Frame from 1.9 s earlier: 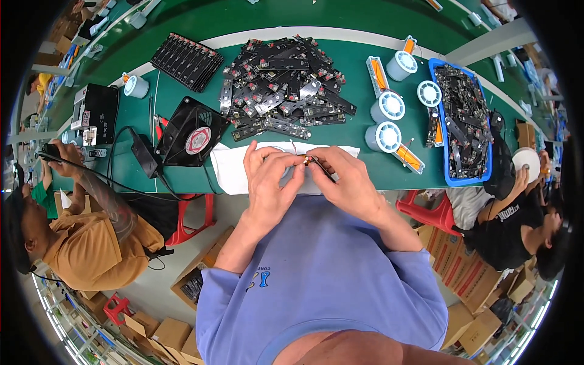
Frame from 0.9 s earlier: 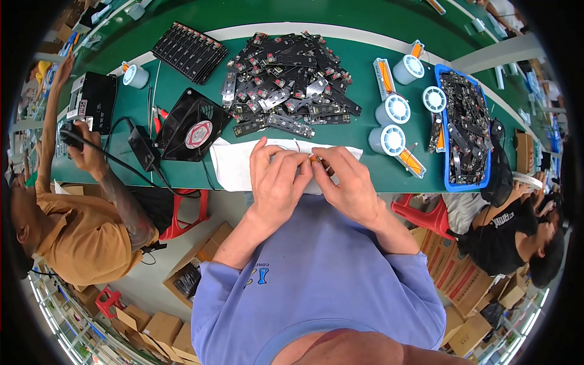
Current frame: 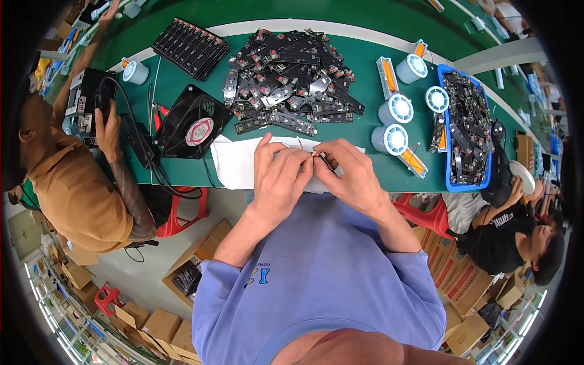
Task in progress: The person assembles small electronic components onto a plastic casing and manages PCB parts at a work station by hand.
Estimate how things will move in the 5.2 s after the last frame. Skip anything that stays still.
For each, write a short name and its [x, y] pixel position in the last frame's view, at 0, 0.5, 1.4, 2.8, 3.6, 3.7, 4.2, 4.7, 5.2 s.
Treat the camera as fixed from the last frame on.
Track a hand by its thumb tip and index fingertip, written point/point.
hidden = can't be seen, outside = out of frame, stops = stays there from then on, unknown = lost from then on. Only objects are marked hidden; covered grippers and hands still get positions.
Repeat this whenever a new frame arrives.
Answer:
light blue mini fan casing with orange battery: [310, 158] [289, 151] [301, 159] [306, 161] [290, 152] [290, 152] [291, 159] stops
narrow black circuit board: [327, 162] [326, 164] [317, 152] [321, 152] [321, 162] [322, 162] [325, 190] [303, 189] [302, 192]
left hand: [306, 163]/[307, 156] [307, 163]/[309, 157] [305, 161]/[309, 128] [302, 162]/[302, 158] [305, 165]/[306, 157] [305, 165]/[307, 157] [306, 189]/[302, 175] [304, 200]/[299, 181] [298, 204]/[289, 188]
right hand: [317, 163]/[318, 149] [316, 164]/[318, 152] [314, 160]/[315, 144] [317, 155]/[312, 147] [318, 163]/[315, 153] [318, 163]/[315, 154] [313, 172]/[313, 160] [310, 183]/[309, 176] [310, 189]/[305, 179]

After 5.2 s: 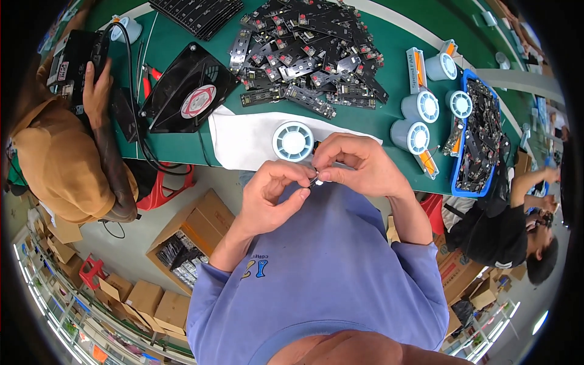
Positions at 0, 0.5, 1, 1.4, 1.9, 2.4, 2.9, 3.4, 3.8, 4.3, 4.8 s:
light blue mini fan casing with orange battery: [301, 143] [301, 143] [301, 143] [308, 135] [313, 136] [323, 140] [326, 143] outside outside outside outside
narrow black circuit board: [312, 181] [318, 177] [338, 178] [357, 156] [352, 150] [350, 145] [338, 145] outside outside outside outside
light blue mini fan casing with orange battery: [419, 91] [419, 91] [419, 91] [419, 91] [419, 91] [419, 91] [419, 91] [419, 91] [419, 91] [421, 92] [343, 148]
left hand: [305, 193]/[299, 175] [307, 189]/[296, 169] [309, 168]/[310, 157] [306, 152]/[313, 142] [295, 156]/[306, 142] [307, 152]/[317, 135] [308, 153]/[318, 135] [299, 151]/[309, 141] [303, 157]/[309, 148] [302, 153]/[310, 146] [315, 159]/[325, 132]
right hand: [322, 178]/[318, 166] [325, 172]/[322, 159] [321, 185]/[328, 163] [343, 165]/[351, 143] [348, 161]/[347, 138] [348, 158]/[337, 130] [340, 161]/[334, 136] outside outside [408, 44]/[406, 35] [385, 120]/[378, 106]

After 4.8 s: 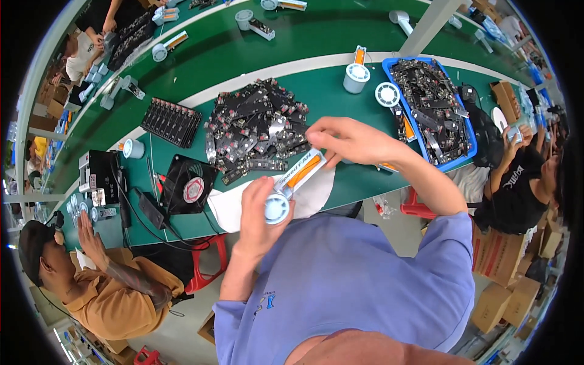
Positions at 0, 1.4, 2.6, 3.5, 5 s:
light blue mini fan casing with orange battery: [291, 185] [284, 191] [282, 191] [282, 190] [259, 198]
narrow black circuit board: hidden [297, 155] [298, 184] stops
left hand: [288, 204]/[273, 180] [283, 191]/[279, 184] [284, 190]/[280, 186] [285, 191]/[282, 188] [285, 209]/[275, 196]
right hand: [312, 150]/[312, 142] [301, 159]/[296, 149] [295, 185]/[290, 175] stops

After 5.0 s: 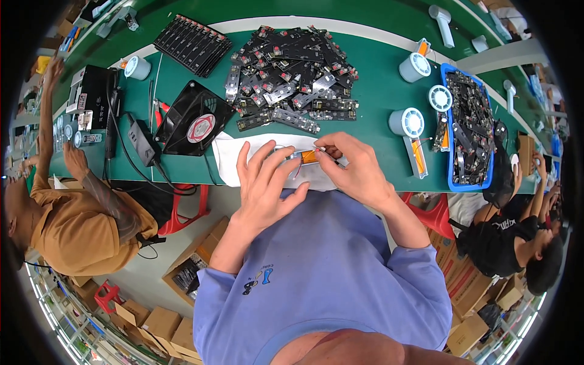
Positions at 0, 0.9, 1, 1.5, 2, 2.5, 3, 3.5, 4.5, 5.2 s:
narrow black circuit board: [328, 153] [305, 192] [305, 188] [289, 190] [295, 191] [297, 188] [294, 183] [295, 179] [338, 163] [341, 160]
left hand: [301, 178]/[297, 162] [312, 195]/[306, 170] [308, 196]/[304, 174] [296, 192]/[293, 182] [304, 192]/[302, 183] [305, 190]/[304, 184] [302, 187]/[302, 179] [305, 183]/[303, 172] [296, 183]/[293, 171] [298, 186]/[306, 172]
right hand: [321, 155]/[320, 143] [310, 180]/[305, 164] [311, 182]/[307, 169] [303, 184]/[298, 172] [310, 182]/[308, 170] [313, 178]/[310, 168] [308, 176]/[306, 162] [308, 178]/[304, 166] [324, 165]/[325, 146] [325, 162]/[326, 145]

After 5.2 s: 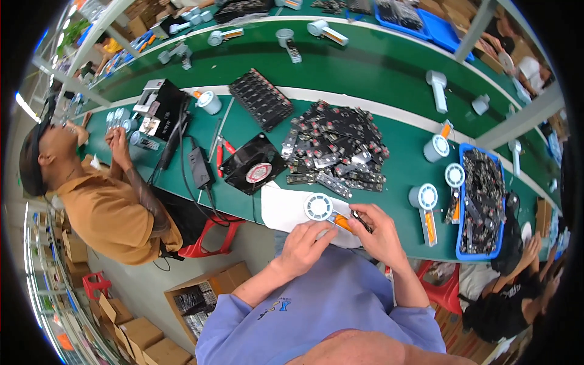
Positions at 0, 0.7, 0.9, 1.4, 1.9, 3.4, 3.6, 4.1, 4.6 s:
narrow black circuit board: [362, 222] [360, 212] [358, 213] [356, 223] [350, 221] [351, 229] [350, 246] [332, 239] [330, 242]
left hand: [324, 239]/[332, 227] [328, 221]/[333, 213] [325, 229]/[332, 225] [335, 221]/[338, 217] [336, 223]/[339, 217] [336, 229]/[340, 221] [333, 232]/[337, 223] [332, 252]/[327, 233] [327, 251]/[323, 233]
right hand: [349, 222]/[352, 208] [352, 214]/[349, 203] [351, 216]/[348, 204] [346, 226]/[348, 214] [347, 225]/[347, 215] [347, 229]/[348, 221] [346, 231]/[348, 225] [338, 236]/[336, 230] [337, 240]/[333, 231]

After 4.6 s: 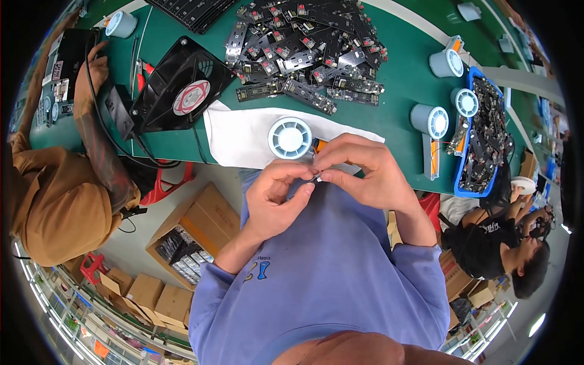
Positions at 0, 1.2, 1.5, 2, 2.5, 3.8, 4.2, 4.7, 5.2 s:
light blue mini fan casing with orange battery: [300, 141] [300, 141] [314, 142] [307, 136] [313, 143] outside outside stops
narrow black circuit board: [314, 179] [346, 172] [355, 173] [342, 153] [338, 142] outside outside stops
left hand: [309, 188]/[304, 168] [313, 170]/[312, 153] [314, 154]/[319, 146] [296, 156]/[307, 143] [305, 151]/[316, 133] [295, 149]/[308, 140] [297, 156]/[308, 143] [293, 154]/[305, 144] [288, 157]/[299, 147]
right hand: [324, 176]/[318, 165] [327, 181]/[346, 147] [345, 181]/[352, 156] [343, 166]/[346, 141] [341, 151]/[335, 129] outside outside outside outside

